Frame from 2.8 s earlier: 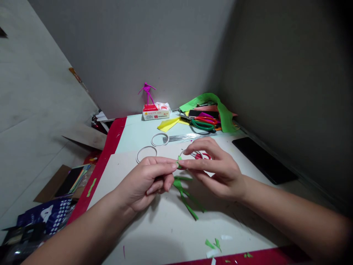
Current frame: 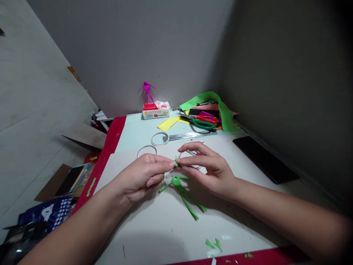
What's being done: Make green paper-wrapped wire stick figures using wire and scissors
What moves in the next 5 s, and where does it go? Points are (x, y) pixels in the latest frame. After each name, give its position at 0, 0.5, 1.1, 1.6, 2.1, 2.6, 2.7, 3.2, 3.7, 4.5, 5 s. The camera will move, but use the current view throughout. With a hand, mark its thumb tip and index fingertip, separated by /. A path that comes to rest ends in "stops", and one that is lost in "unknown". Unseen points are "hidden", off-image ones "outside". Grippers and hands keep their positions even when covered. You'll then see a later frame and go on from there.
small green paper wad: (176, 163) (176, 168) (172, 165) (175, 161) (181, 162) (181, 165) stops
left hand: (181, 163)/(176, 174) (177, 169)/(179, 180) (173, 168)/(172, 175) (174, 166)/(178, 174) (183, 164)/(187, 173) (186, 168)/(183, 175) (185, 168)/(182, 176) (181, 168)/(185, 172) (184, 171)/(182, 178) (182, 166)/(184, 175) (182, 165)/(181, 175)
right hand: (186, 166)/(176, 162) (187, 175)/(177, 171) (190, 166)/(177, 162) (193, 150)/(181, 147) (185, 164)/(185, 161) (185, 169)/(183, 166) (185, 168)/(183, 167) (191, 172)/(183, 174) (191, 171)/(182, 171) (185, 166)/(182, 165) (183, 170)/(181, 165)

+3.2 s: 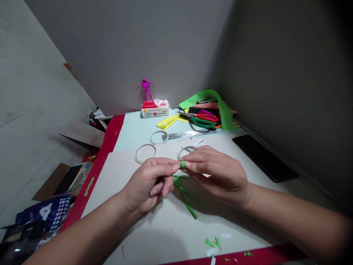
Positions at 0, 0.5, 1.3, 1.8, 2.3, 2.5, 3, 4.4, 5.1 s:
thin white tape roll: (189, 157) (189, 157) (189, 157) (189, 157) (189, 157) (189, 157) (189, 157) (174, 163) (176, 167)
left hand: (180, 168)/(185, 172) (184, 171)/(182, 178) (181, 166)/(183, 175) (182, 164)/(181, 175) (183, 168)/(185, 178) (181, 166)/(183, 177) (175, 161)/(177, 169) (175, 162)/(180, 177) (182, 178)/(168, 193)
right hand: (191, 172)/(183, 174) (190, 171)/(181, 171) (185, 165)/(182, 165) (182, 170)/(180, 165) (189, 163)/(181, 163) (185, 164)/(180, 168) (188, 151)/(184, 155) (187, 176)/(180, 173) (193, 170)/(180, 153)

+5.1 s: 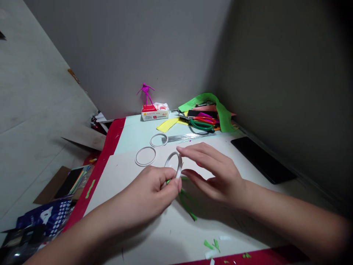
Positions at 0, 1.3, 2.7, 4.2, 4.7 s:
thin white tape roll: (173, 169) (188, 197) hidden (190, 165) (190, 165)
left hand: (179, 179)/(166, 193) (185, 182)/(178, 201) (181, 166)/(186, 172) (182, 169)/(185, 183) (180, 168)/(183, 188)
right hand: (190, 171)/(177, 155) (195, 163)/(194, 169) (186, 166)/(191, 150) (182, 164)/(192, 149) (183, 166)/(189, 149)

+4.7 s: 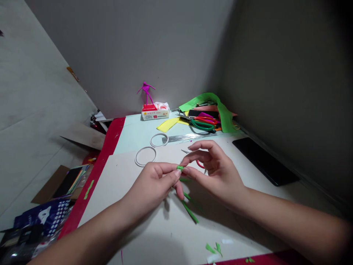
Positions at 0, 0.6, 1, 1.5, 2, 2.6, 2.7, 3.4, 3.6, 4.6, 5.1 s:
small green paper wad: (180, 168) (180, 170) (176, 165) (170, 160) (175, 163) (179, 167) (179, 166) (178, 165) (178, 164) (178, 166) (180, 167)
left hand: (182, 171)/(186, 193) (185, 173)/(187, 185) (179, 167)/(181, 180) (172, 166)/(172, 172) (176, 166)/(176, 175) (181, 168)/(190, 177) (180, 170)/(193, 168) (182, 166)/(187, 177) (181, 166)/(186, 177) (179, 168)/(180, 179) (181, 168)/(187, 173)
right hand: (185, 169)/(192, 151) (186, 170)/(190, 154) (188, 169)/(190, 150) (183, 184)/(172, 157) (183, 168)/(175, 160) (183, 169)/(181, 166) (183, 167)/(182, 165) (179, 167)/(180, 163) (180, 167)/(180, 164) (188, 168)/(180, 164) (187, 162)/(183, 168)

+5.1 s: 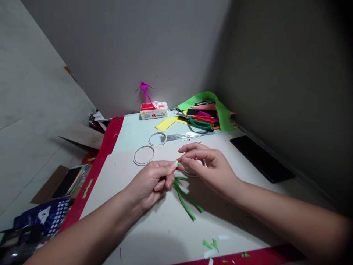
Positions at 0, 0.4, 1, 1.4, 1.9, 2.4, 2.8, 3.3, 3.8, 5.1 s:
left hand: (177, 165)/(183, 169) (178, 164)/(181, 170) (182, 165)/(183, 173) (181, 163)/(188, 172) (182, 170)/(188, 180) (180, 166)/(183, 173) (180, 165)/(185, 166) (180, 163)/(182, 160) (180, 167)/(184, 169) (178, 169)/(182, 168)
right hand: (183, 159)/(180, 165) (186, 162)/(180, 165) (186, 168)/(176, 165) (185, 162)/(179, 163) (186, 167)/(184, 169) (185, 163)/(178, 163) (183, 166)/(178, 163) (183, 161)/(182, 158) (181, 165)/(181, 170) (182, 164)/(180, 169)

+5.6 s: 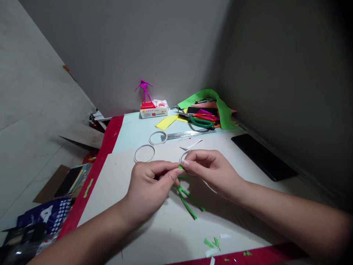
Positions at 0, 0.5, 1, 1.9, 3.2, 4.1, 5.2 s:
left hand: (182, 169)/(185, 173) (181, 167)/(181, 175) (182, 168)/(183, 176) (182, 168)/(183, 175) (182, 169)/(184, 176) (182, 168)/(184, 175) (181, 166)/(177, 178)
right hand: (183, 161)/(187, 173) (185, 165)/(183, 168) (184, 165)/(184, 168) (185, 164)/(184, 168) (187, 169)/(189, 170) (188, 169)/(191, 170) (181, 171)/(177, 172)

